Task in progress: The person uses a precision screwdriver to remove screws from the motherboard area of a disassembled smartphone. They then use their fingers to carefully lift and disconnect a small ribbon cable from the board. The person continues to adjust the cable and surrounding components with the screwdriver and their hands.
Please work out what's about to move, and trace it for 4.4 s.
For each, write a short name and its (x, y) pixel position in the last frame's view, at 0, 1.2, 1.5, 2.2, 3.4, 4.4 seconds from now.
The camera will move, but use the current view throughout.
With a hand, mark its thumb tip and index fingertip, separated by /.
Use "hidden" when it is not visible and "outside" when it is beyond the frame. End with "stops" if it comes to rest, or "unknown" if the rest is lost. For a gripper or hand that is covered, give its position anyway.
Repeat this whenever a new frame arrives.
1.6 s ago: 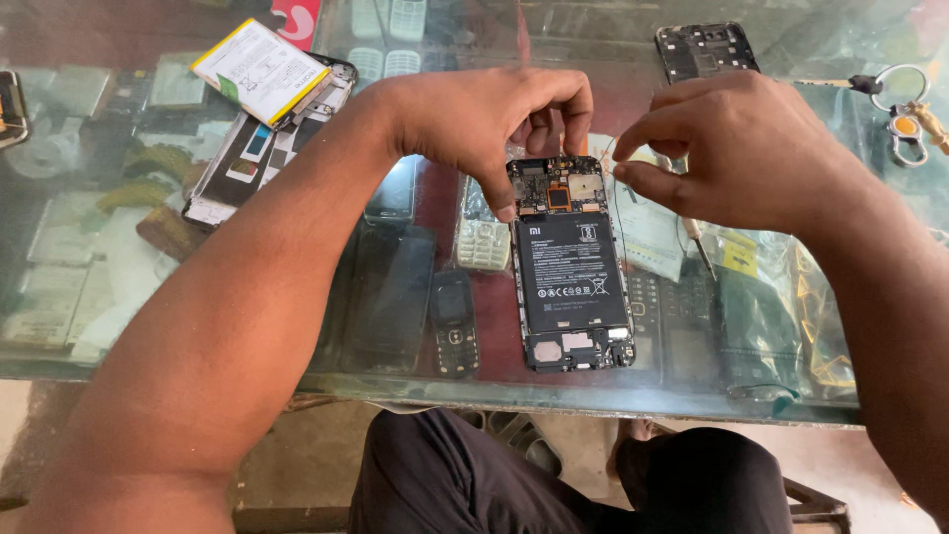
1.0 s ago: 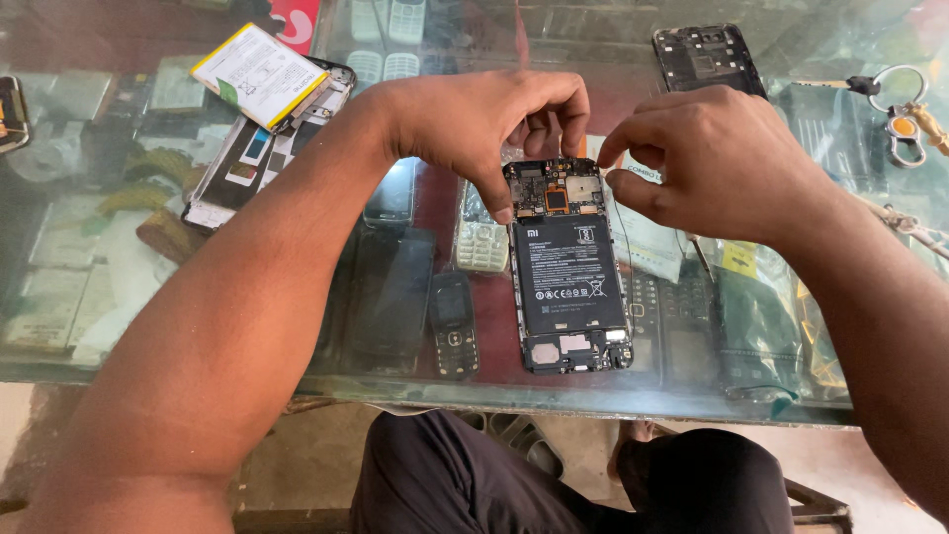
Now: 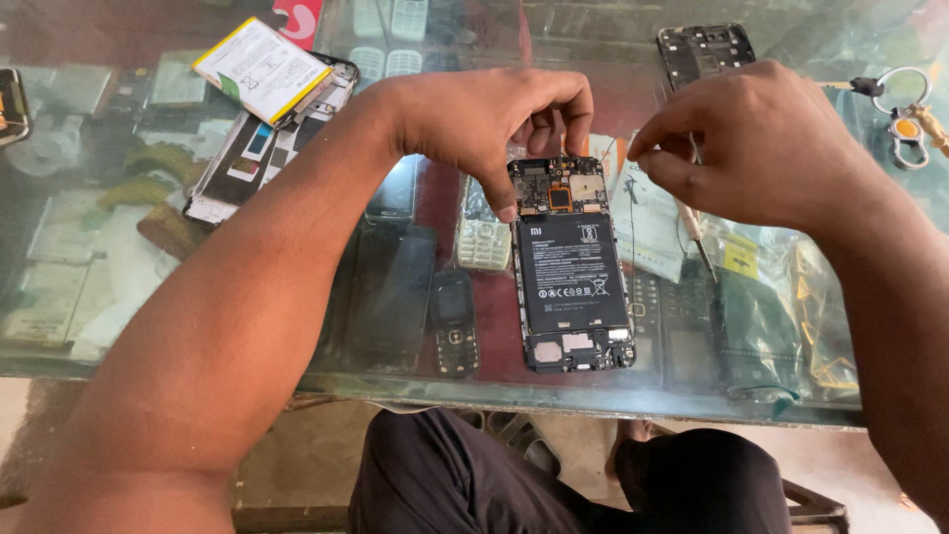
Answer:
left hand: (505, 223)/(573, 144) (505, 222)/(573, 144) (503, 223)/(574, 145) (505, 222)/(574, 142) (505, 222)/(576, 141) (536, 210)/(592, 146)
right hand: (655, 159)/(650, 147) (638, 180)/(638, 169) (633, 180)/(636, 165) (635, 187)/(623, 162) (624, 160)/(620, 143) (634, 179)/(634, 161)

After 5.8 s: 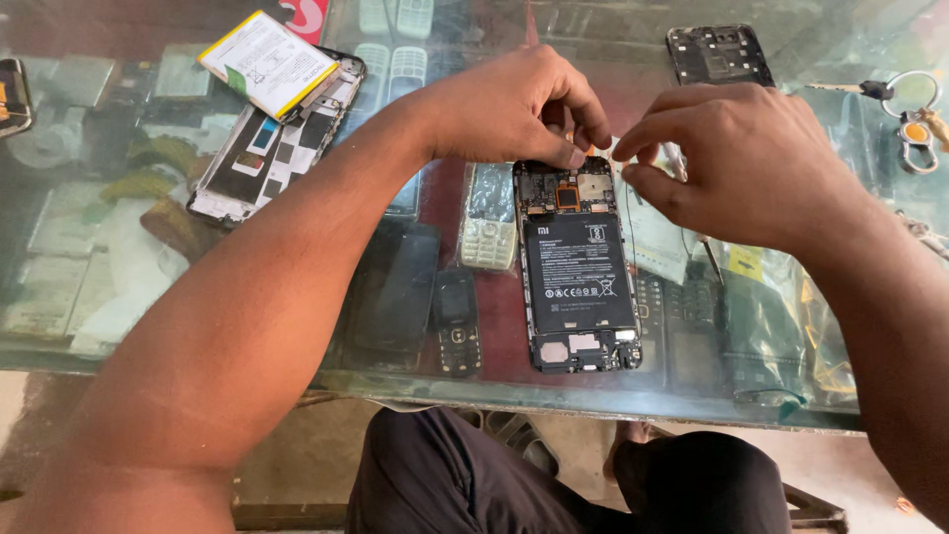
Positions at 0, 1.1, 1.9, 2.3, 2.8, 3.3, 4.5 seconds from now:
left hand: (580, 163)/(596, 148) (608, 172)/(600, 152) (603, 156)/(595, 144) stops
right hand: (637, 175)/(636, 160) (628, 158)/(657, 125) (625, 164)/(648, 146) (632, 177)/(629, 156) (634, 181)/(634, 161) stops

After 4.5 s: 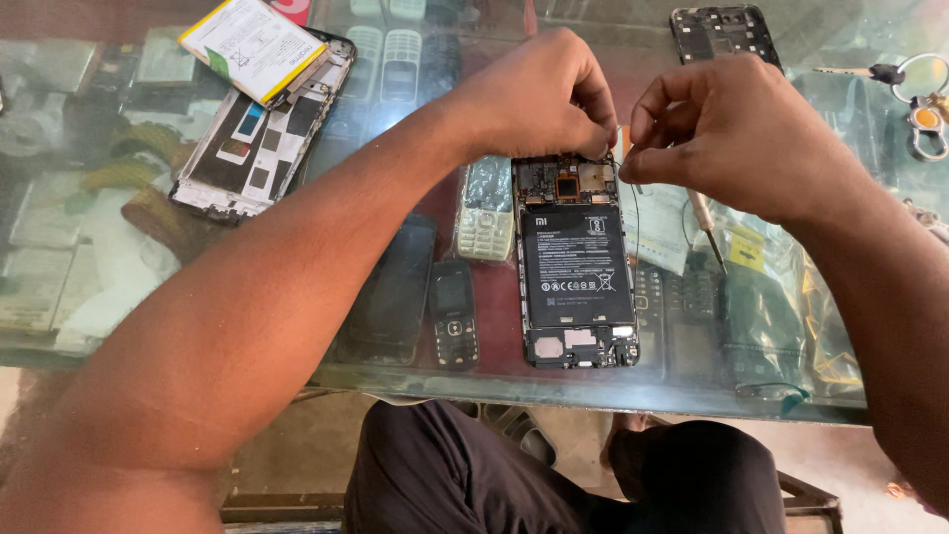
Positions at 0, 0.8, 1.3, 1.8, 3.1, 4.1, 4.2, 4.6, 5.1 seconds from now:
white precision screwdriver: (700, 211) (700, 211) (700, 211) (700, 211) (700, 211) (700, 211) (700, 211) (700, 211) (675, 197)
left hand: (595, 147)/(596, 139) (596, 152)/(595, 141) (600, 154)/(595, 142) (592, 151)/(594, 142) (588, 193)/(599, 164) (617, 166)/(618, 147) (618, 167)/(616, 149) (617, 167)/(607, 156) (602, 172)/(598, 165)
right hand: (634, 172)/(639, 153) (631, 168)/(634, 152) (632, 168)/(633, 152) (625, 170)/(625, 154) (630, 162)/(663, 120) (637, 161)/(708, 120) (637, 163)/(709, 124) (651, 159)/(701, 123) (681, 220)/(708, 214)

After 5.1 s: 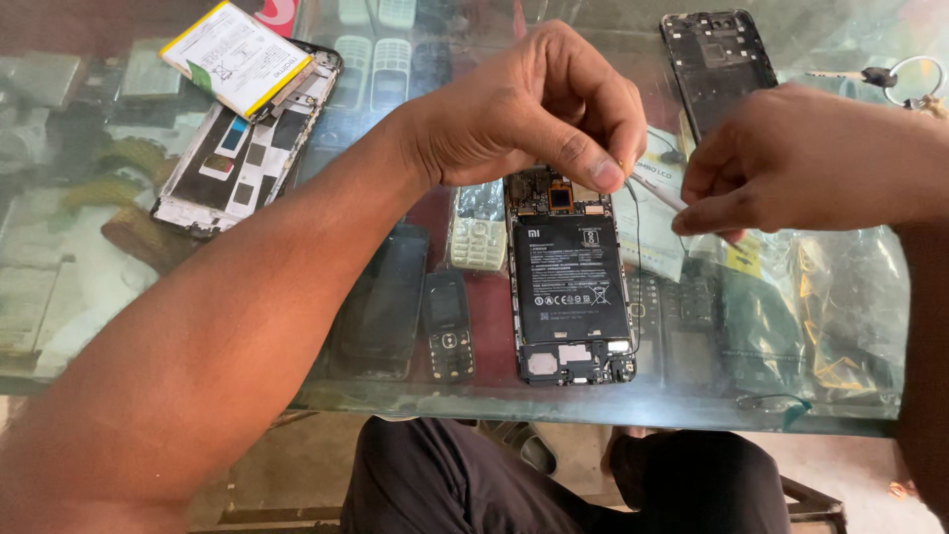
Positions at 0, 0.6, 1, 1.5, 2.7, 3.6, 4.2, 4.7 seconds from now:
thin black antenna cable: (639, 249) (638, 247) (628, 236) (624, 238) (626, 237) (634, 239) stops
white precision screwdriver: (679, 206) (808, 127) (807, 147) (808, 162) (846, 162) stops
left hand: (606, 187)/(601, 179) (614, 186)/(623, 170) (615, 151)/(622, 134) (623, 165)/(618, 149) (620, 166)/(624, 147) (618, 172)/(626, 153) stops
right hand: (686, 230)/(713, 224) (733, 141)/(739, 126) (699, 144)/(724, 124) (690, 140)/(722, 128) (686, 152)/(703, 141) (685, 159)/(707, 140) (687, 160)/(704, 143) (689, 163)/(701, 148)

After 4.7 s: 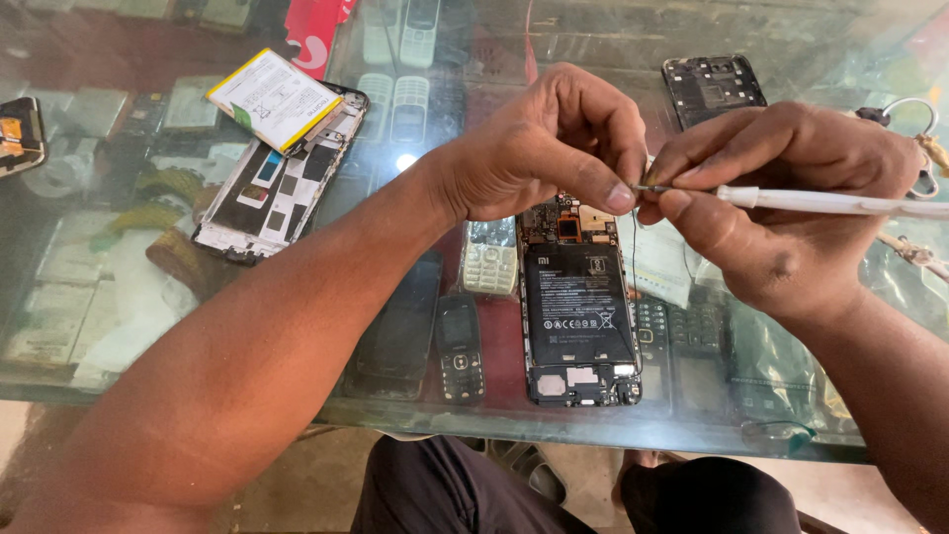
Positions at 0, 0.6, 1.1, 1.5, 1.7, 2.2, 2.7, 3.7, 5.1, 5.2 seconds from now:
thin black antenna cable: (633, 264) (634, 264) (635, 265) (635, 266) (637, 268) (646, 285) (648, 288) (651, 279) (643, 279) (643, 279)
white precision screwdriver: (813, 200) (814, 204) (817, 200) (817, 201) (822, 196) (926, 142) (728, 271) stops
worn blue-bristled toothbrush: (915, 254) (915, 254) (915, 254) (915, 254) (915, 254) (915, 254) (915, 254) (738, 133) (677, 206) (681, 193)
left hand: (618, 205)/(621, 185) (619, 206)/(622, 190) (620, 205)/(623, 188) (619, 212)/(622, 193) (620, 211)/(623, 195) (624, 230)/(633, 215) (625, 229)/(634, 217) (631, 213)/(641, 202) (628, 227)/(634, 209) (631, 225)/(636, 208)
right hand: (681, 194)/(693, 179) (682, 193)/(699, 181) (686, 193)/(702, 179) (681, 193)/(701, 181) (688, 191)/(706, 180) (845, 229)/(869, 171) (765, 335)/(783, 299) (754, 132)/(738, 136) (683, 186)/(692, 178) (690, 183)/(699, 174)

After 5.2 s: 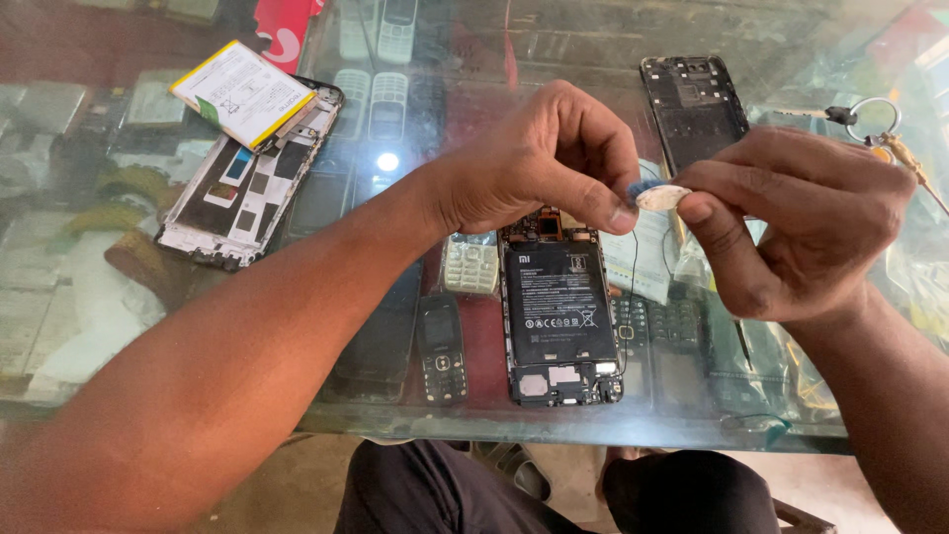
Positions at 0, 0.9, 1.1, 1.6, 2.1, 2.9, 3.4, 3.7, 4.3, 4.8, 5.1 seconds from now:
thin black antenna cable: (632, 282) (632, 281) (632, 280) (632, 281) (630, 281) (603, 270) (603, 266) (618, 274) stops
worn blue-bristled toothbrush: (670, 196) (666, 203) (709, 169) (682, 188) (677, 203) (788, 118) (789, 208) (792, 145) stops
left hand: (619, 228)/(624, 210) (619, 231)/(626, 213) (620, 227)/(623, 211) (620, 232)/(622, 217) (620, 232)/(624, 215) (603, 208)/(602, 202) (614, 195)/(608, 194) (628, 182)/(626, 179) (625, 188)/(616, 182) (594, 198)/(589, 198) (591, 201)/(583, 202)
right hand: (677, 185)/(685, 177) (673, 187)/(683, 186) (716, 168)/(715, 151) (697, 179)/(703, 172) (683, 185)/(693, 178) (808, 118)/(818, 105) (776, 123)/(807, 119) (639, 199)/(639, 182) (622, 215)/(628, 209) (621, 222)/(634, 223) (620, 227)/(634, 226)

